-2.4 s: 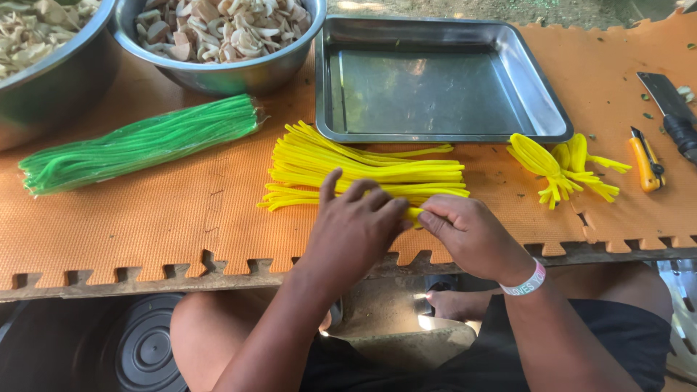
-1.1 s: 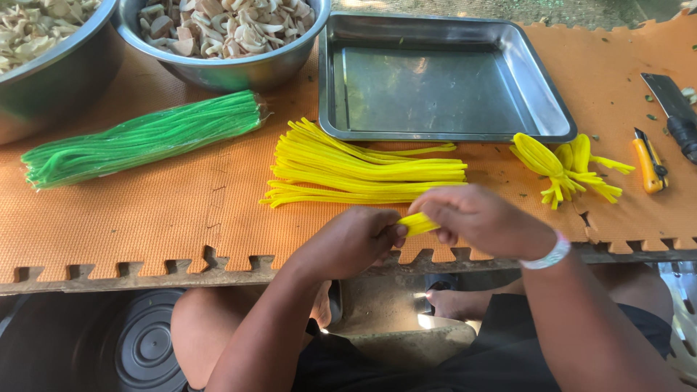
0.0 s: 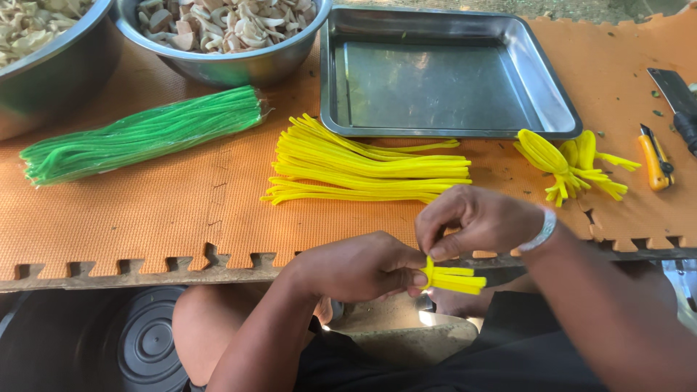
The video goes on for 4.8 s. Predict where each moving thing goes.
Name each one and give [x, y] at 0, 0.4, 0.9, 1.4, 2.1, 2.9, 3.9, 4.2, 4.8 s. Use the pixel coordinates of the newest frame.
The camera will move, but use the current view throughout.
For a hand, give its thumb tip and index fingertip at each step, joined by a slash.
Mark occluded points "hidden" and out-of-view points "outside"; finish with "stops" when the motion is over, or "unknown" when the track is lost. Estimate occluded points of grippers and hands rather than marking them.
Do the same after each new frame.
folded yellow pipe cleaner petal: [429, 275] [414, 206] [411, 203] [409, 224] [412, 217] [416, 228] [410, 233] [407, 216] [400, 232]
left hand: [419, 285]/[414, 289] [413, 212]/[405, 224] [401, 215]/[398, 215] [405, 237]/[399, 237] [404, 229]/[402, 231] [409, 230]/[401, 246] [409, 245]/[405, 241] [380, 209]/[380, 209] [387, 206]/[383, 203]
right hand: [433, 259]/[431, 254] [426, 217]/[415, 220] [414, 213]/[418, 210] [417, 225]/[411, 219] [415, 224]/[415, 213] [427, 239]/[414, 218] [418, 240]/[418, 227] [430, 231]/[435, 219] [408, 246]/[396, 251]

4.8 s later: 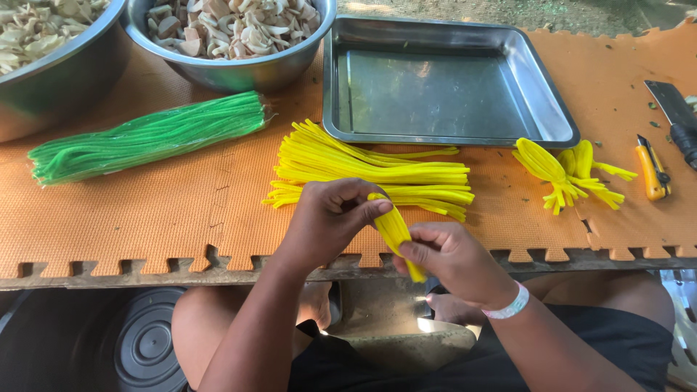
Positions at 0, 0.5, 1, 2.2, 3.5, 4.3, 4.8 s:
folded yellow pipe cleaner petal: [396, 234] [391, 235] [393, 239] [401, 240] [403, 238] [401, 217] [586, 149]
left hand: [384, 208]/[380, 205] [388, 196]/[384, 205] [397, 202]/[399, 215] [397, 206]/[387, 204] [400, 204]/[401, 204] [401, 205]/[399, 183] [404, 203]/[404, 192]
right hand: [404, 248]/[393, 253] [392, 263]/[382, 248] [388, 263]/[379, 248] [403, 238]/[390, 241] [408, 223]/[392, 238] [400, 242]/[386, 245] [604, 167]/[596, 162]

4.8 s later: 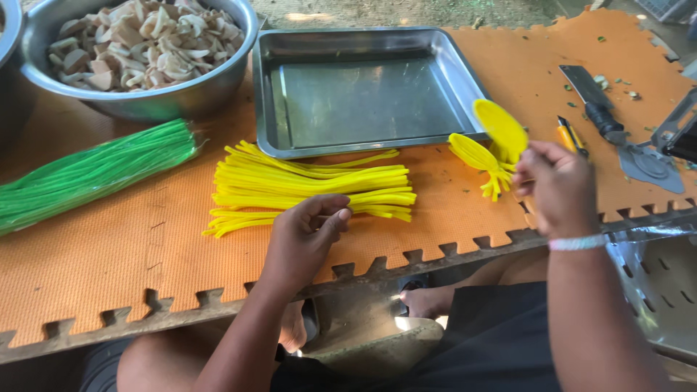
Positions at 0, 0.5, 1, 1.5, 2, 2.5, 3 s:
folded yellow pipe cleaner petal: [509, 138] [495, 149] [487, 162] stops
small bunch of straight yellow pipe cleaners: hidden hidden [315, 207] [326, 195] [329, 207] [331, 209] [336, 212]
left hand: [346, 214]/[346, 201] [308, 198]/[315, 212] [280, 185]/[285, 190] [301, 195]/[303, 177] [326, 208]/[318, 195] [333, 211]/[325, 206] [337, 218]/[338, 204]
right hand: [529, 152]/[522, 148] [516, 135]/[521, 129] [339, 211]/[341, 199] [348, 206]/[351, 200] [337, 218]/[334, 216] [344, 221]/[341, 221] [348, 218]/[338, 223]

